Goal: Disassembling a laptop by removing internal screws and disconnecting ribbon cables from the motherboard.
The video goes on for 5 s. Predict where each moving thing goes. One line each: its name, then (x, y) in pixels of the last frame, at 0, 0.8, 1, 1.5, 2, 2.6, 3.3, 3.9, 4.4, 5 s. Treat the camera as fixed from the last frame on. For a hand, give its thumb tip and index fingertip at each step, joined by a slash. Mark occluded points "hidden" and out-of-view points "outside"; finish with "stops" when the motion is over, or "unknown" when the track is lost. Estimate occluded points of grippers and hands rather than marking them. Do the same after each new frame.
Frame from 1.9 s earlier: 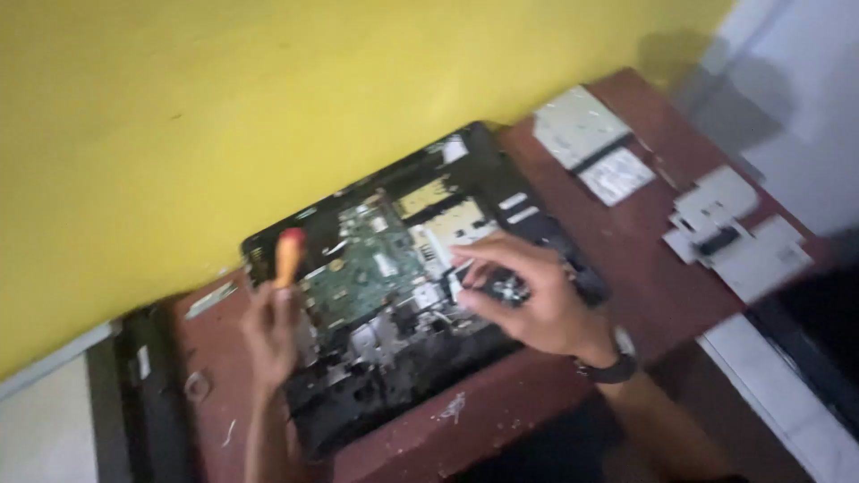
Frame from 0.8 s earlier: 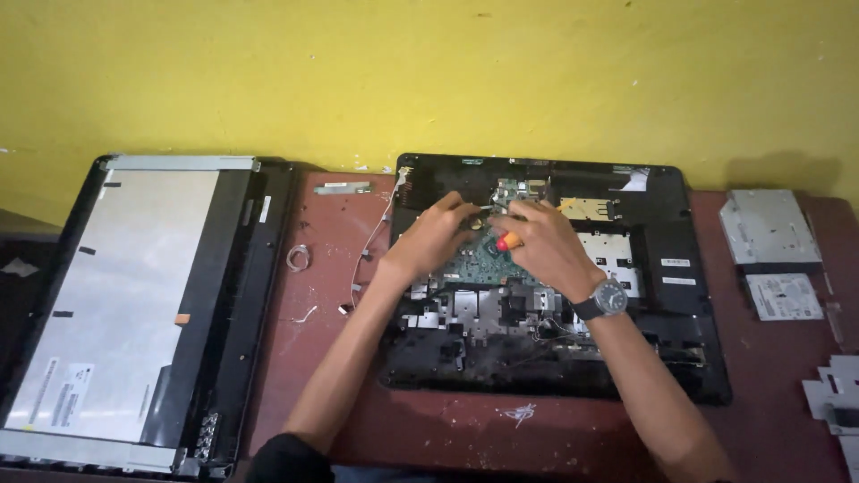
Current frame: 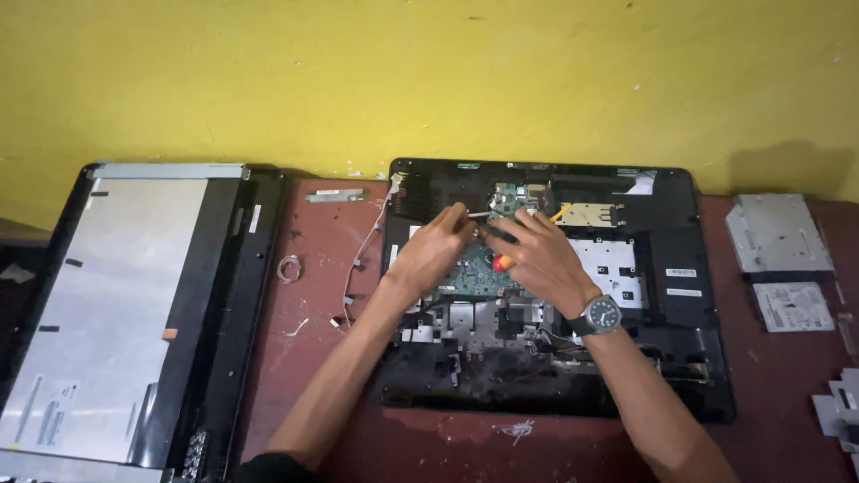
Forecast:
orange screwdriver with red cap: (507, 260) (502, 260) (505, 260) (503, 259) (506, 256) (506, 255) (563, 214) (555, 237) (567, 238) (552, 243)
round coin cell battery: hidden hidden hidden (455, 220) hidden hidden (320, 175) stops
black laptop chassis with green motherboard: (550, 284) (550, 284) (550, 284) (550, 284) (550, 284) (550, 284) (550, 284) (534, 290) stops
left hand: (466, 244)/(469, 240) (458, 239)/(464, 238) (465, 239)/(467, 237) (461, 224)/(464, 217) (314, 227)/(317, 219) (315, 230)/(322, 223) (469, 221)/(478, 204) (485, 229)/(501, 222) (490, 233)/(508, 221) (502, 209)/(508, 213)
right hand: (517, 251)/(489, 244) (515, 253)/(485, 244) (516, 251)/(485, 245) (509, 254)/(480, 245) (505, 256)/(478, 247) (494, 251)/(480, 239) (554, 211)/(551, 183) (549, 244)/(549, 228) (555, 242)/(551, 228) (529, 236)/(534, 236)

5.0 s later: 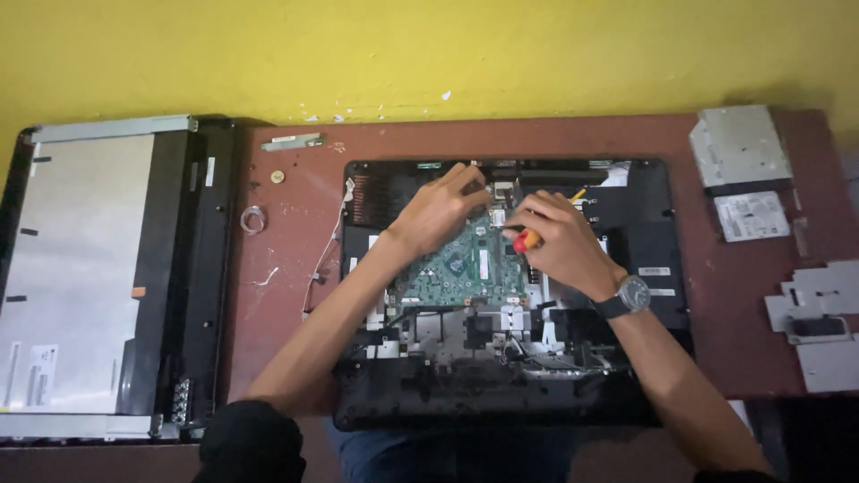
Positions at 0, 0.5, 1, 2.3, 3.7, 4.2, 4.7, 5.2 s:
left hand: (478, 203)/(484, 207) (470, 199)/(487, 204) (472, 197)/(485, 201) (483, 215)/(469, 214) (480, 214)/(494, 210) stops
right hand: (507, 231)/(512, 233) (502, 236)/(511, 239) (504, 236)/(510, 239) (508, 234)/(511, 238) (520, 235)/(518, 242) (521, 234)/(514, 240) (525, 232)/(514, 239) (519, 218)/(527, 228)

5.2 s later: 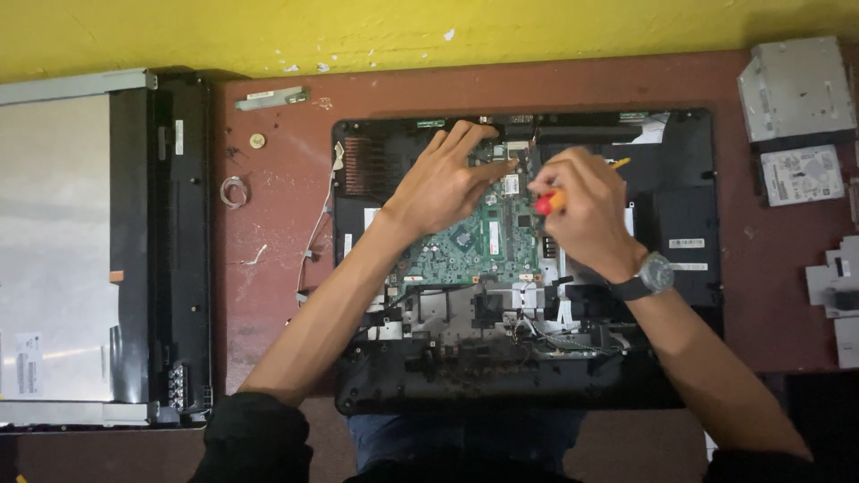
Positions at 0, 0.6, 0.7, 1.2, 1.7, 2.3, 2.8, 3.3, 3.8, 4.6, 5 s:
orange screwdriver with red cap: (556, 200) (578, 177) (589, 184) (574, 182) (571, 181) (538, 166) (536, 180) (530, 179) (523, 153) (532, 158) (538, 154)
left hand: (489, 178)/(506, 173) (493, 179)/(503, 175) (494, 179)/(507, 173) (490, 181)/(504, 174) (491, 181)/(504, 173) (490, 182)/(493, 173) (495, 179)/(499, 169) (490, 168)/(491, 159) (463, 158)/(497, 139) (514, 174)/(528, 112) (495, 189)/(535, 144)
right hand: (535, 182)/(544, 194) (555, 179)/(561, 161) (572, 179)/(570, 156) (571, 191)/(591, 148) (568, 185)/(588, 144) (543, 171)/(549, 116) (540, 173)/(541, 128) (538, 174)/(534, 132) (525, 146)/(528, 127) (532, 150)/(533, 128) (533, 153)/(546, 141)

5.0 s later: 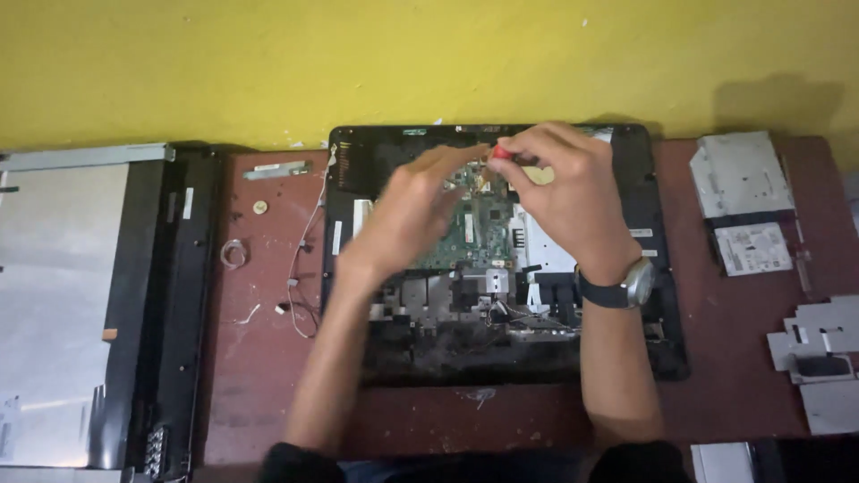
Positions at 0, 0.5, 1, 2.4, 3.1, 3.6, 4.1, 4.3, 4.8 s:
orange screwdriver with red cap: (494, 160) (482, 163) (487, 159) (477, 178) (476, 176) (480, 179) stops
black laptop chassis with green motherboard: (497, 250) (497, 250) (494, 249) (493, 269) stops
left hand: (459, 194)/(491, 151) (420, 193)/(430, 173) (437, 200)/(447, 169) (482, 202)/(492, 167) (480, 193)/(486, 184) (475, 193)/(487, 181) (476, 194)/(483, 191) (481, 194)/(486, 193) (485, 197)/(483, 196)
right hand: (490, 160)/(499, 148) (487, 154)/(493, 144) (490, 154)/(498, 141) (475, 177)/(485, 171) (472, 181)/(479, 170) (473, 175)/(483, 170) (475, 169)/(486, 166) stops

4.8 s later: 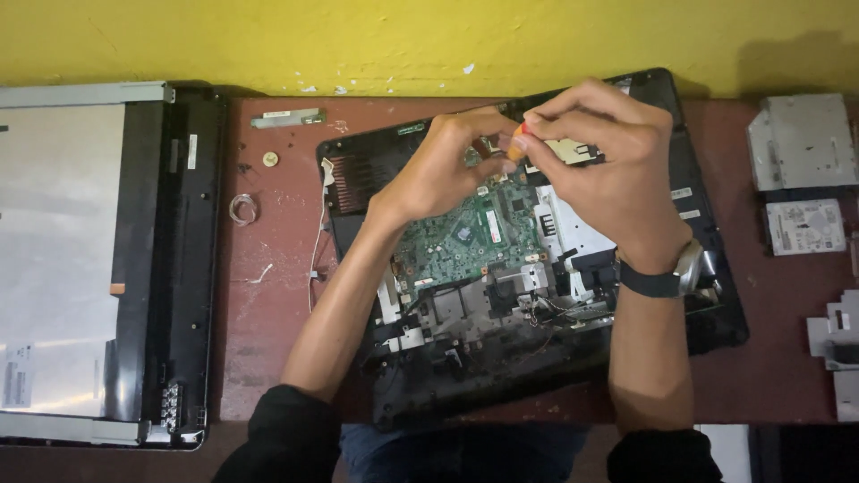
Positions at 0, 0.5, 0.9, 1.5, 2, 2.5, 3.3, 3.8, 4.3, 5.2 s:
left hand: (518, 163)/(518, 162) (521, 166)/(523, 156) (522, 171)/(526, 154) (525, 173)/(517, 167) (527, 176)/(528, 169) (526, 179)/(525, 167) (527, 180)/(528, 169) (529, 187)/(530, 171) (532, 182)/(531, 166) (530, 181)/(539, 168)
right hand: (517, 130)/(525, 131) (521, 127)/(528, 131) (520, 128)/(530, 131) (523, 128)/(531, 126) (521, 134)/(529, 130) (520, 142)/(530, 143) (510, 155)/(528, 146) (517, 146)/(528, 147) (509, 151)/(531, 127) (518, 149)/(530, 138)

